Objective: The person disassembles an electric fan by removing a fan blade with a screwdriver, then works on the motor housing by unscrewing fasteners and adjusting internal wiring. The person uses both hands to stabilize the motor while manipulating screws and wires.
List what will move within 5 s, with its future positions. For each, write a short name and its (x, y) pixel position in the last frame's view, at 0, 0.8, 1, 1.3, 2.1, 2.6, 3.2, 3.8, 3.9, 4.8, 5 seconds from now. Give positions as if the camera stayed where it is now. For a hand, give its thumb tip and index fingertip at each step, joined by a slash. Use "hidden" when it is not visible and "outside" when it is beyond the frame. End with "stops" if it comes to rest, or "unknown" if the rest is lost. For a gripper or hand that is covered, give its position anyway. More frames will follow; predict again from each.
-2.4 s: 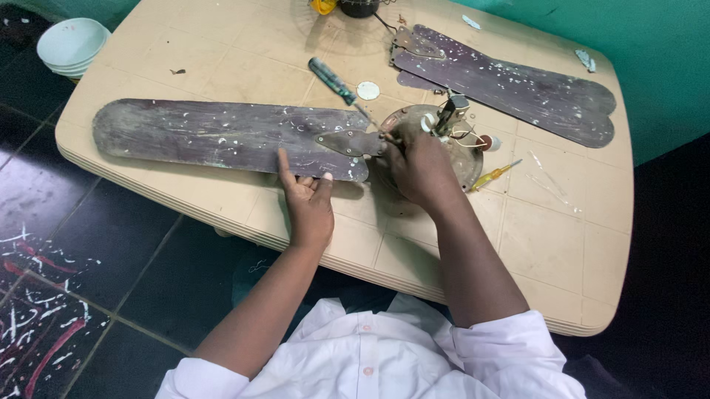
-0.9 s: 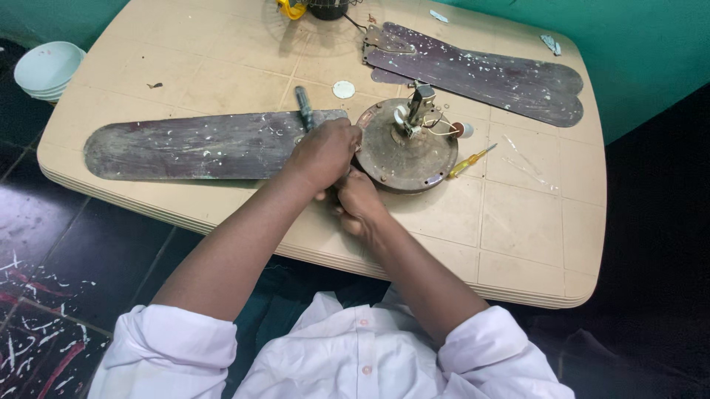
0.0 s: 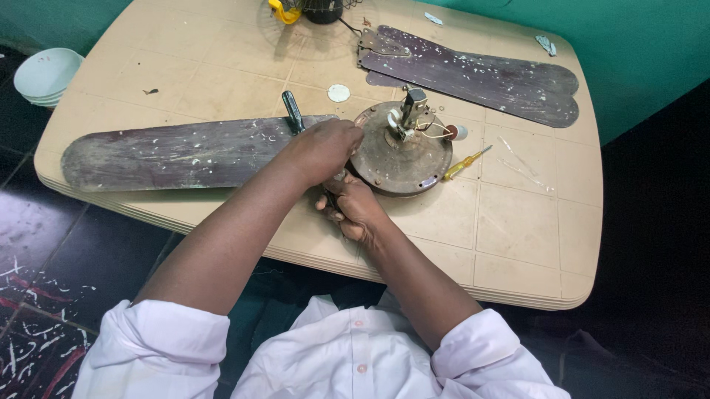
left hand: (348, 146)/(351, 145) (345, 143)/(352, 144) (345, 148)/(350, 147) (344, 151)/(351, 138) (347, 145)/(353, 137) (343, 144)/(350, 143) (354, 139)/(343, 133) (340, 133)/(348, 132) (341, 133)/(356, 128) (346, 133)/(347, 127) (342, 134)/(349, 135)

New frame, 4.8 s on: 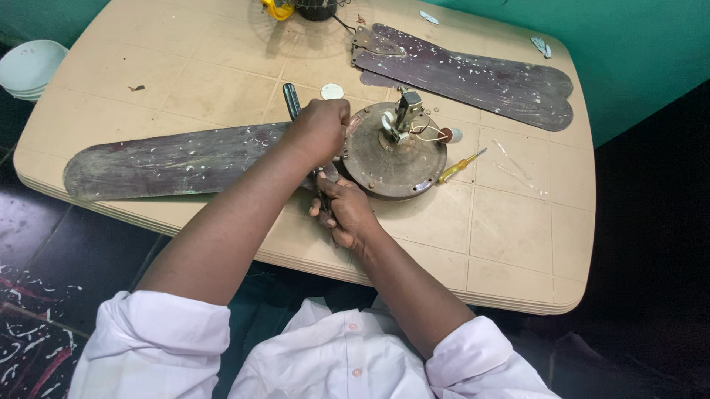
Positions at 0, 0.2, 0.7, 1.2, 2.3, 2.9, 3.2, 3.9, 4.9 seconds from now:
paint-speckled dark fan blade: (202, 162) (202, 163) (203, 159) (200, 162) (190, 175) (188, 174) (183, 175) (176, 156) (262, 45)
long green-handled screwdriver: (307, 151) (307, 151) (308, 149) (306, 149) (308, 156) (310, 153) (311, 157) (317, 143) (460, 103)
left hand: (341, 133)/(343, 127) (337, 134)/(345, 135) (348, 125)/(341, 128) (343, 131)/(350, 124) (341, 92)/(347, 92) (331, 98)/(340, 94) (343, 66)/(335, 64) (232, 188)/(226, 196) (187, 38)/(196, 10)
right hand: (321, 174)/(318, 180) (321, 175)/(315, 178) (320, 179)/(310, 185) (320, 180)/(312, 182) (319, 171)/(312, 181) (322, 171)/(314, 178) (323, 172)/(317, 176) (330, 168)/(321, 179) (409, 135)/(406, 122)

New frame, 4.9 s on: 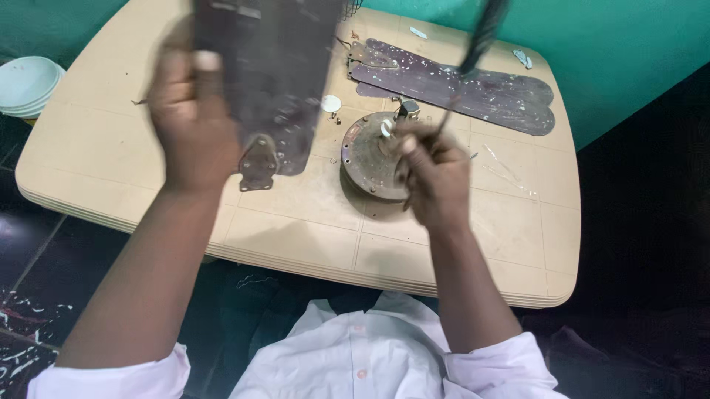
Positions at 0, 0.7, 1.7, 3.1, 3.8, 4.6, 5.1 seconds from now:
paint-speckled dark fan blade: (270, 61) (506, 66) (462, 85) (456, 78) stops
long green-handled screwdriver: (449, 111) (526, 128) (478, 124) (517, 143) (499, 136) (519, 73) (470, 107)
left hand: (209, 54)/(216, 30) (314, 49)/(308, 31) (327, 133)/(327, 126) (331, 158)/(333, 151) (324, 148)/(327, 144) stops
right hand: (404, 140)/(401, 129) (551, 95)/(539, 97) (493, 107)/(486, 109) (523, 129)/(530, 114) (525, 108)/(509, 102) (506, 54)/(518, 64) (442, 105)/(452, 95)

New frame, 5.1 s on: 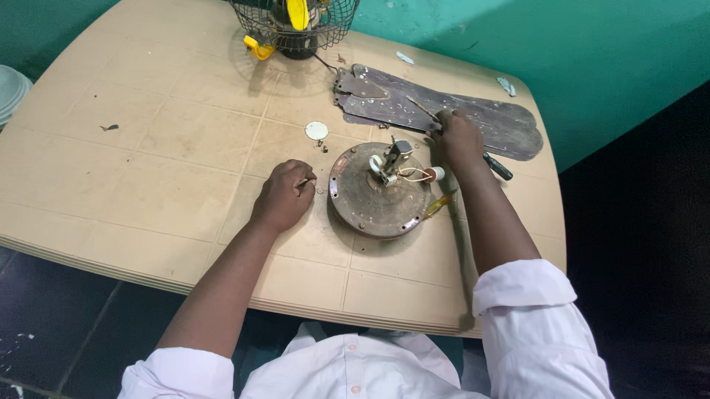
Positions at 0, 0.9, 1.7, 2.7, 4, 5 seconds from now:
long green-handled screwdriver: (457, 136) (466, 191) (476, 192) (487, 191) (366, 230) (424, 189)
round metal fan motor housing: (379, 188) (379, 188) (379, 188) (379, 188) (293, 212) (283, 217)
left hand: (310, 184)/(312, 179) (319, 199)/(320, 191) (319, 146)/(323, 147) (327, 135)/(330, 125) (248, 183)/(257, 179) (233, 185)/(245, 183)
right hand: (429, 133)/(438, 123) (449, 163)/(453, 171) (465, 162)/(467, 174) (474, 161)/(476, 173) (332, 221)/(346, 204) (416, 182)/(410, 175)

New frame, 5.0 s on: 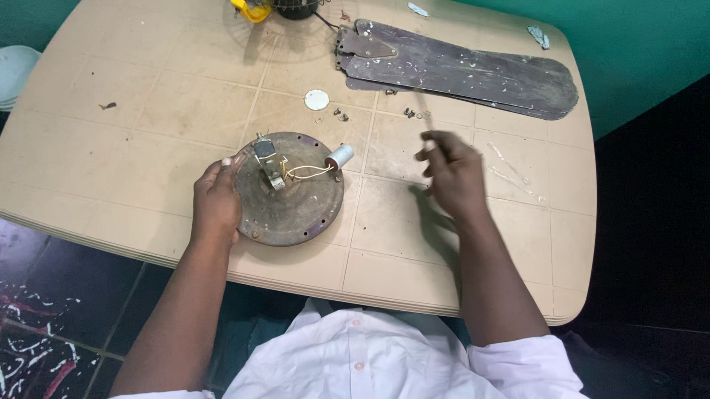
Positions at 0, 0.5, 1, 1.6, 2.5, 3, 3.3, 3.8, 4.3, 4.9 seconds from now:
long green-handled screwdriver: (438, 155) (421, 156) (419, 157) (428, 161) (440, 155) (502, 149) (499, 151) (491, 151) stops
round metal fan motor housing: (287, 188) (285, 187) (294, 181) (300, 177) stops
small dark screws: (341, 114) (341, 114) (341, 114) (341, 114) (341, 114) hidden hidden hidden (365, 103) (363, 98)
left hand: (232, 156)/(246, 154) (221, 158)/(239, 149) (207, 165)/(241, 147) (218, 162)/(245, 147) (332, 190)/(325, 189) (379, 73)/(379, 71) (354, 96)/(352, 86) (350, 99)/(351, 97) (354, 110)/(356, 100) (353, 111)/(357, 104)
right hand: (429, 148)/(422, 141) (405, 148)/(411, 146) (401, 143)/(406, 143) (407, 143)/(413, 142) (425, 138)/(429, 138) (488, 124)/(488, 132) (484, 126)/(486, 131) (475, 127)/(474, 135) stops

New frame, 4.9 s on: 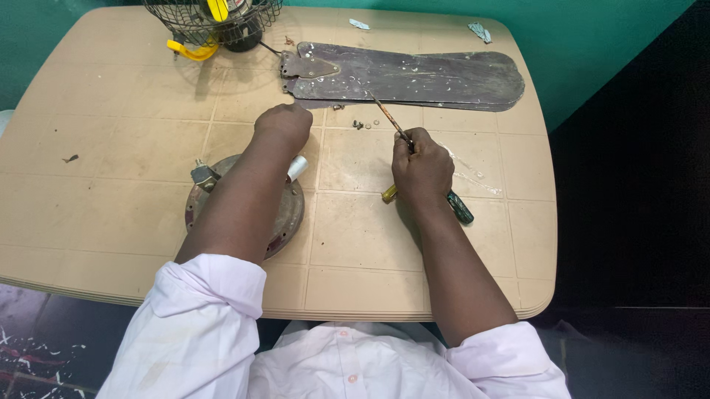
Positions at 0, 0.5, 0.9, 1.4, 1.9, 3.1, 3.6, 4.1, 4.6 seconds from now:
long green-handled screwdriver: (420, 156) (420, 155) (421, 155) (423, 155) (374, 193) (344, 180) (352, 184) (382, 166) (407, 256)
round metal fan motor housing: (244, 208) (244, 208) (244, 208) (244, 208) (244, 208) (286, 199) (291, 201) (278, 207) (278, 207)
small dark screws: (300, 122) (340, 129) (354, 134) (347, 140) (340, 146) stops
left hand: (291, 136)/(296, 128) (339, 137)/(341, 128) (353, 139)/(355, 134) (361, 131)/(360, 126) (155, 204)/(145, 197) (223, 193)/(244, 209) (224, 206)/(248, 212) (255, 244)/(245, 228) (268, 257)/(261, 250)
right hand: (399, 137)/(402, 143) (400, 135)/(404, 144) (401, 136)/(404, 145) (402, 137)/(406, 142) (342, 174)/(350, 176) (317, 176)/(320, 181) (325, 176)/(331, 178) (377, 159)/(393, 109) (401, 204)/(358, 183)

